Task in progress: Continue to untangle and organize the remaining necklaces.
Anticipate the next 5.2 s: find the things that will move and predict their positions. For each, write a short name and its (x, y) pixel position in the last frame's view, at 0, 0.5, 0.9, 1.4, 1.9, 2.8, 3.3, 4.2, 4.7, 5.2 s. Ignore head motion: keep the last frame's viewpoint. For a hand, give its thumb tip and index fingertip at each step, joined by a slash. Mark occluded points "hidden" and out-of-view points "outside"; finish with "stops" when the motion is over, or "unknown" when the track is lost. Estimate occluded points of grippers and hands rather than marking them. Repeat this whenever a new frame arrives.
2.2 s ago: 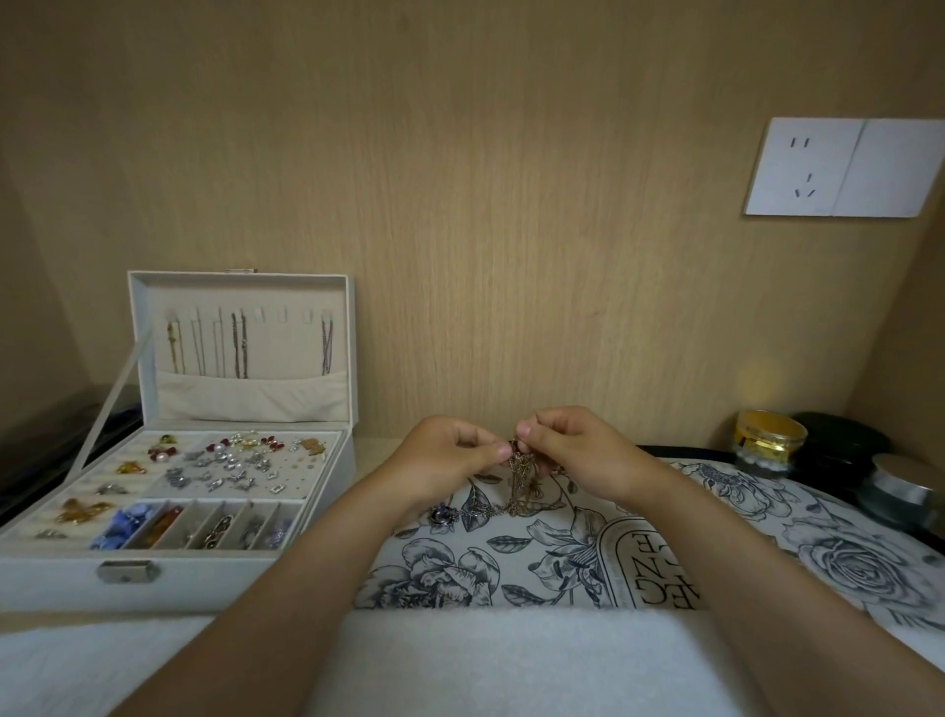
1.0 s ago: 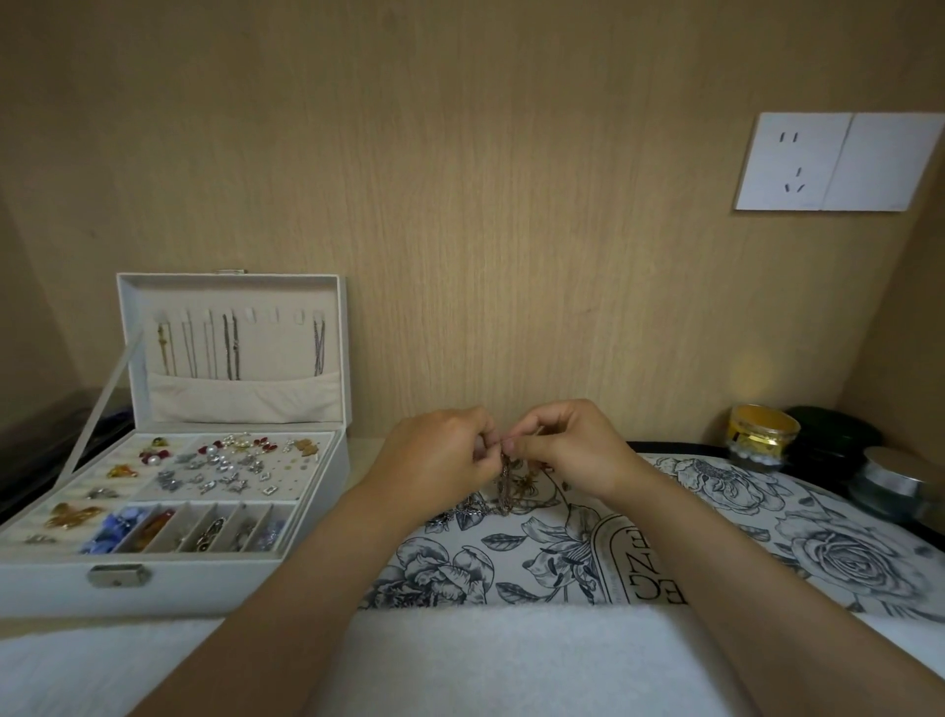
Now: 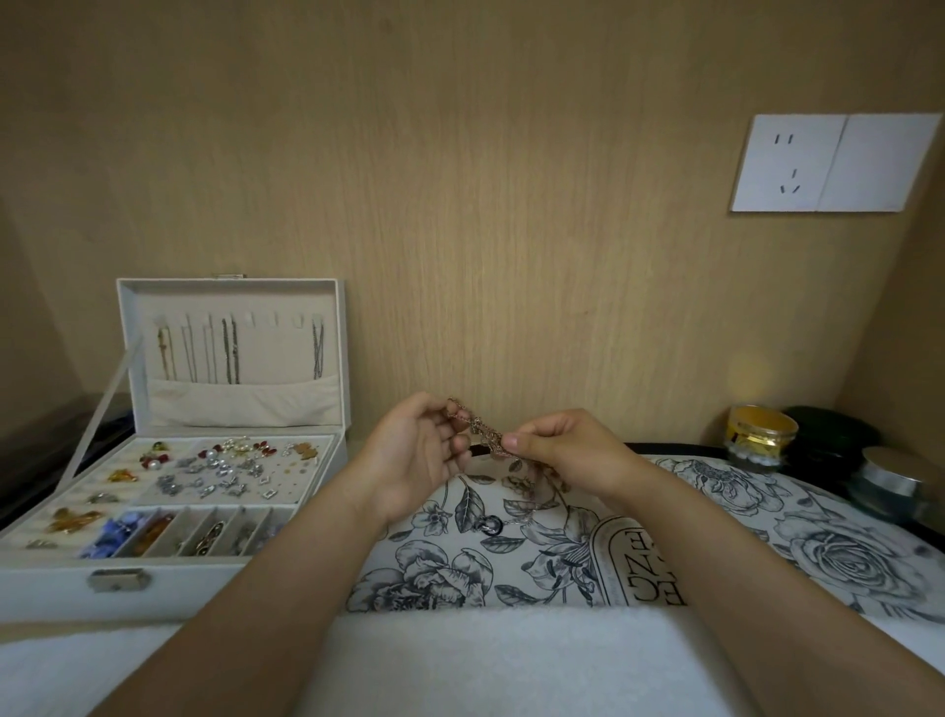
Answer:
tangled bunch of necklaces: (496, 448) (482, 473) (494, 478) (512, 479) (516, 476) (469, 490) (490, 485) (491, 458) (483, 463) (503, 463)
left hand: (452, 406)/(458, 413) (484, 405)/(491, 419) (494, 428)/(486, 466) (471, 411)/(467, 441) (475, 425)/(458, 458) (430, 413)/(441, 432) (428, 456)/(420, 462) (465, 439)/(481, 442) (470, 437)/(480, 445) (495, 443)/(495, 445)
right hand: (503, 440)/(500, 448) (489, 439)/(477, 435) (526, 417)/(536, 437) (519, 415)/(518, 433) (512, 422)/(516, 439) (510, 495)/(514, 500) (528, 478)/(524, 474) (502, 442)/(497, 439) (486, 448)/(484, 453) (498, 427)/(490, 448)

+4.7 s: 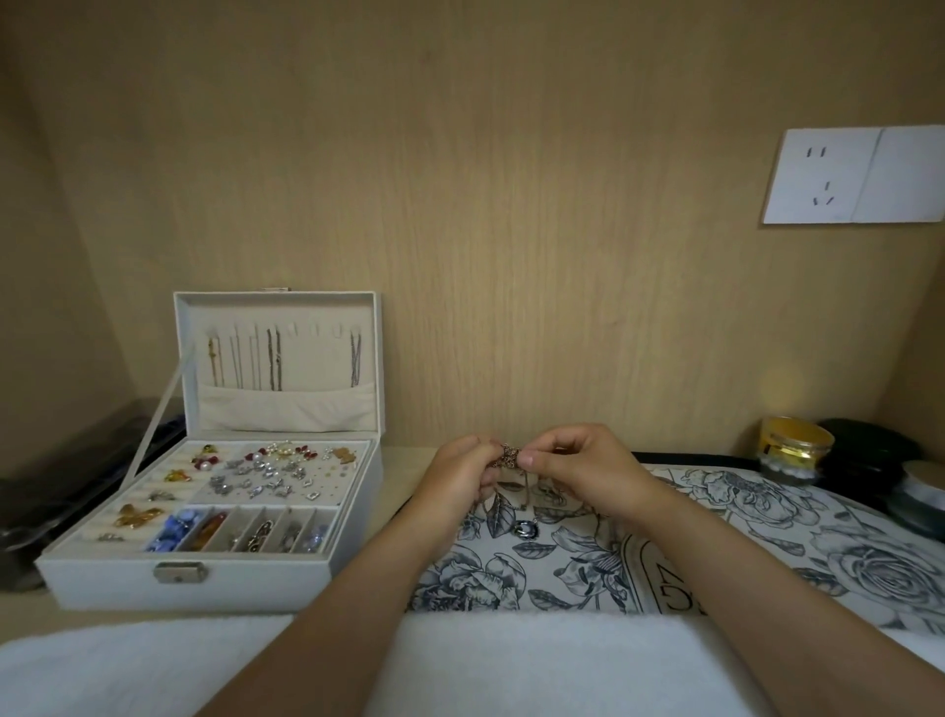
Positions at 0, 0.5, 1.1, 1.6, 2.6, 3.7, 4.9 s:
tangled bunch of necklaces: (515, 470) (535, 470) (531, 484) (532, 480) (532, 478) (538, 472) (533, 484)
left hand: (501, 444)/(511, 452) (527, 451)/(527, 453) (527, 467)/(526, 467) (527, 444)/(519, 442) (513, 457)/(516, 453) (487, 435)/(500, 451) (520, 471)/(525, 434)
right hand: (518, 455)/(516, 460) (530, 435)/(521, 455) (536, 471)/(532, 477) (533, 431)/(530, 463) (533, 452)/(528, 472) (544, 455)/(558, 456) (535, 443)/(543, 450)

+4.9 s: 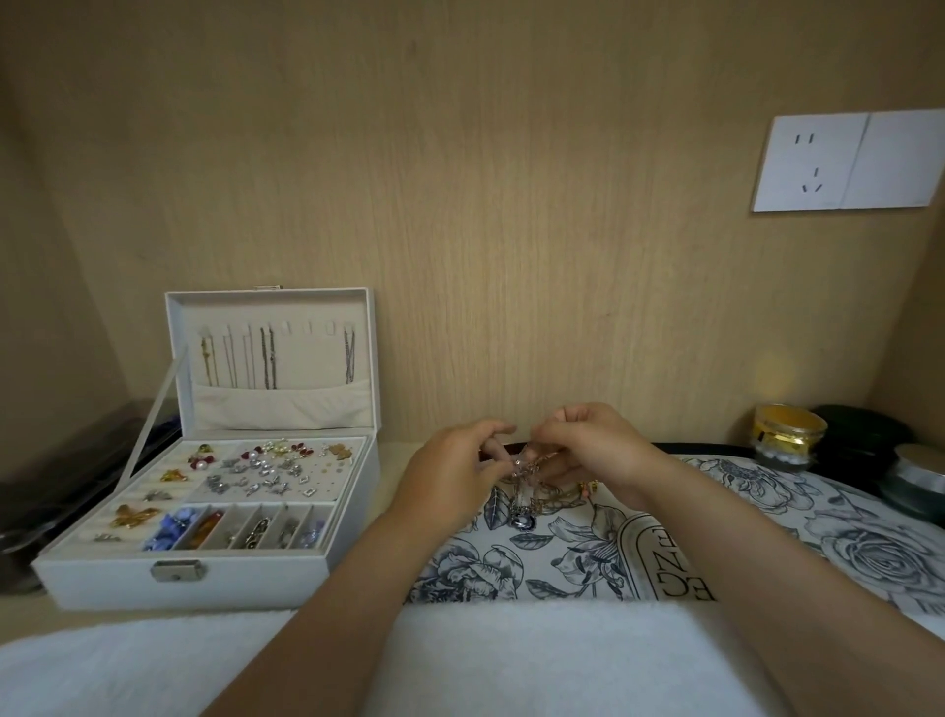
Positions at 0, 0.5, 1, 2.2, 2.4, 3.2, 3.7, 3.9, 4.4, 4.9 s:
tangled bunch of necklaces: (529, 476) (539, 469) (533, 481) (521, 468) (514, 478) (503, 457) (506, 445) (502, 457) (515, 474) (533, 489)
left hand: (516, 464)/(521, 426) (482, 447)/(526, 430) (499, 445)/(490, 459) (492, 453)/(499, 449) (491, 458)/(509, 453) (482, 445)/(496, 444) (475, 433)/(478, 448) (466, 442)/(474, 438) (497, 432)/(509, 436) (533, 452)/(527, 441)
right hand: (530, 435)/(538, 442) (562, 444)/(566, 414) (542, 431)/(556, 448) (508, 432)/(499, 466) (494, 450)/(496, 474) (513, 430)/(514, 458) (517, 433)/(512, 455) (523, 453)/(506, 451) (516, 432)/(507, 433) (517, 433)/(509, 437)

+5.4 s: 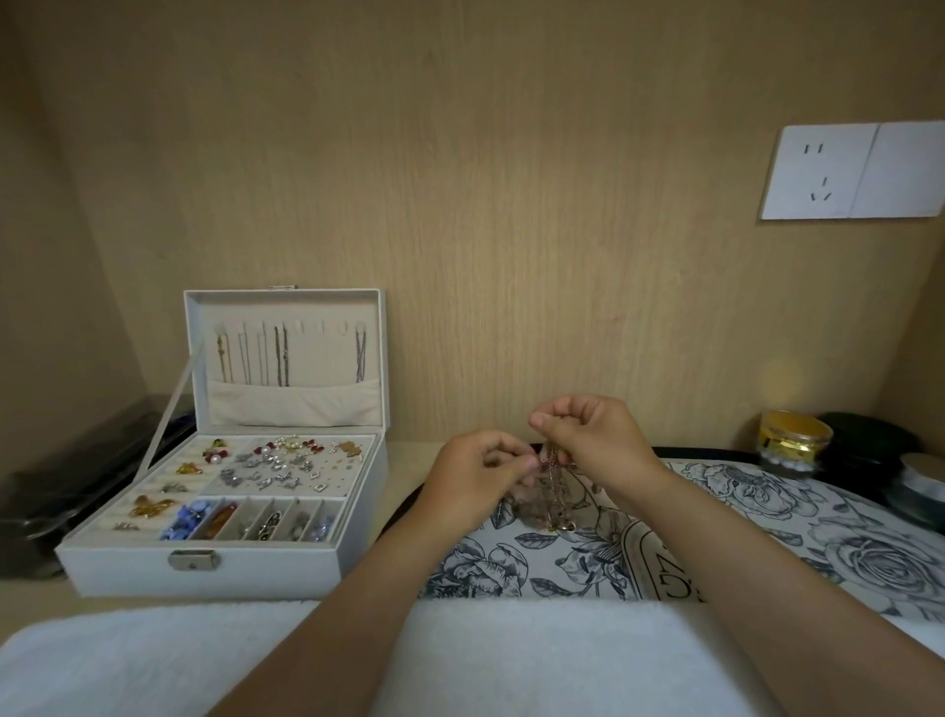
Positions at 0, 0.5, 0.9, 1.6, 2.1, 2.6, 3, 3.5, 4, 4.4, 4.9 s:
tangled bunch of necklaces: (552, 485) (512, 490) (520, 481) (518, 456) (528, 480) (530, 479) (517, 521) (499, 484) (522, 486) (529, 488) (533, 465)
left hand: (537, 461)/(536, 454) (517, 446)/(519, 467) (510, 431)/(507, 462) (481, 428)/(475, 416) (465, 464)/(477, 443) (449, 454)/(458, 452) (449, 469)/(440, 459) (473, 460)/(489, 463) (508, 471)/(509, 470) (518, 486)/(521, 489) (509, 454)/(517, 464)
right hand: (532, 419)/(533, 422) (518, 455)/(510, 444) (524, 459)/(542, 474) (531, 433)/(532, 446) (551, 442)/(553, 461) (561, 435)/(560, 421) (556, 530)/(523, 530) (512, 514)/(505, 505) (549, 479)/(536, 473) (542, 484)/(549, 497) (539, 439)/(536, 451)

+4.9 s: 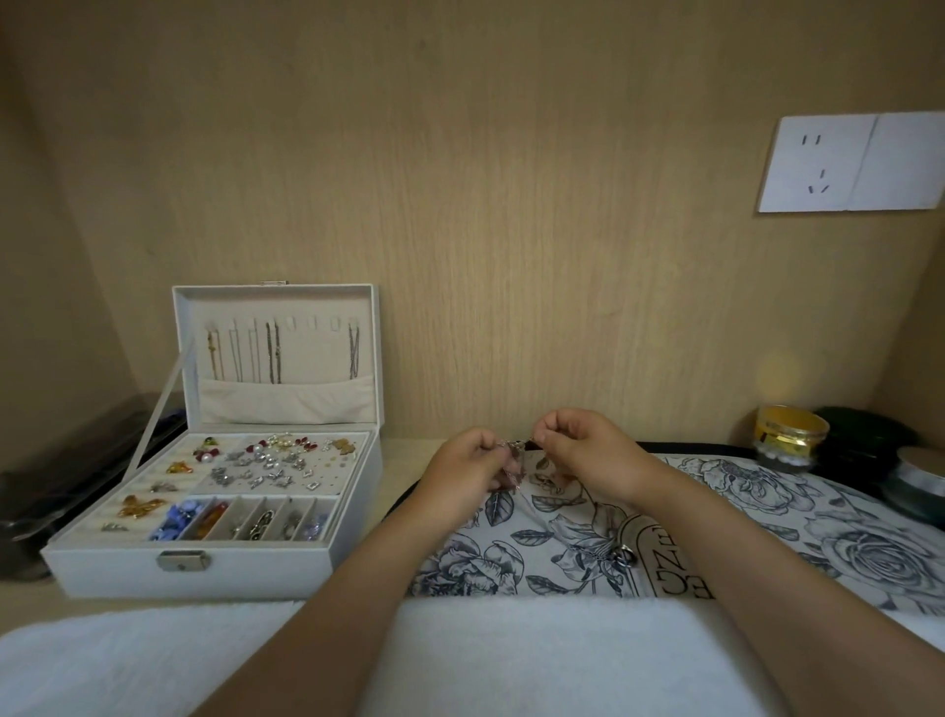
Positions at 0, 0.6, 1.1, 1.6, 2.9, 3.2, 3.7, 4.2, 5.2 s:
tangled bunch of necklaces: (529, 461) (521, 466) (528, 463) (516, 472) (533, 451) (531, 452) (525, 478) (522, 480) (542, 457)
left hand: (504, 450)/(512, 461) (507, 441)/(508, 451) (486, 430)/(497, 451) (493, 435)/(504, 450) (502, 430)/(507, 450) (488, 438)/(493, 454) (456, 454)/(454, 458) (463, 466)/(482, 456) (499, 419)/(501, 440)
right hand: (535, 435)/(532, 447) (532, 434)/(528, 436) (568, 404)/(568, 422) (543, 454)/(530, 454) (534, 417)/(530, 438) (534, 412)/(526, 439) (538, 461)/(550, 472) (550, 466)/(536, 462) (555, 444)/(556, 452)

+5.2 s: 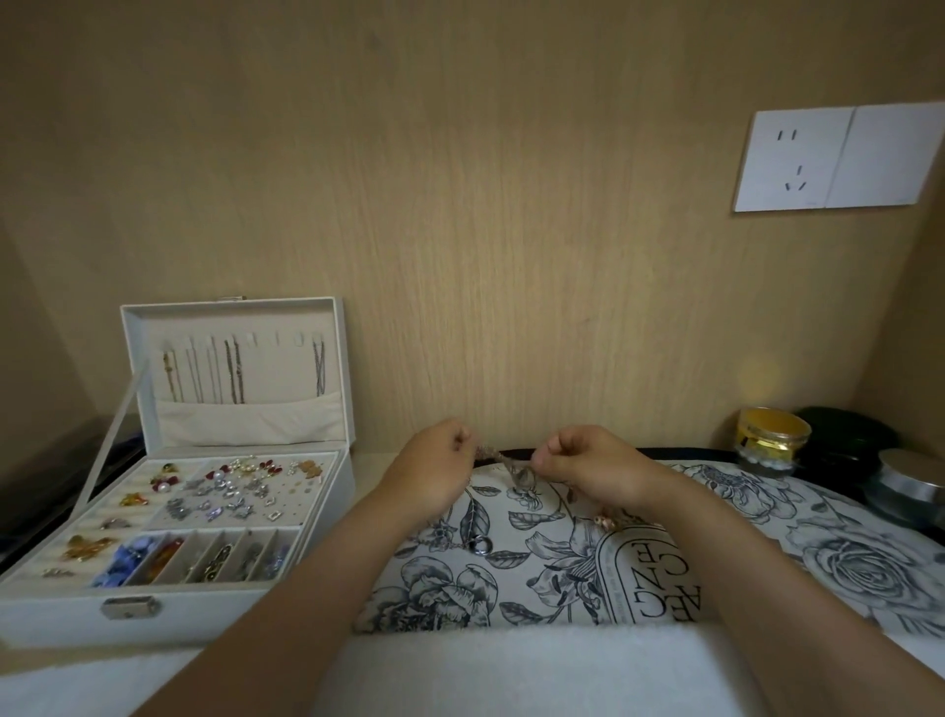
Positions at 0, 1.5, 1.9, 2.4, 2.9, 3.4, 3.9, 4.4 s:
tangled bunch of necklaces: (518, 472) (491, 497) (492, 496) (489, 496) (493, 494) (484, 491) stops
left hand: (473, 433)/(475, 455) (498, 456)/(503, 470) (497, 450)/(499, 461) (494, 449)/(498, 472) (486, 455)/(493, 475) (484, 444)/(486, 462) (494, 444)/(493, 470) (490, 471)/(488, 487)
right hand: (531, 459)/(532, 466) (505, 467)/(496, 471) (507, 466)/(501, 485) (504, 464)/(501, 461) (504, 465)/(504, 469) (486, 460)/(488, 471) (496, 423)/(487, 467) (519, 453)/(524, 447)

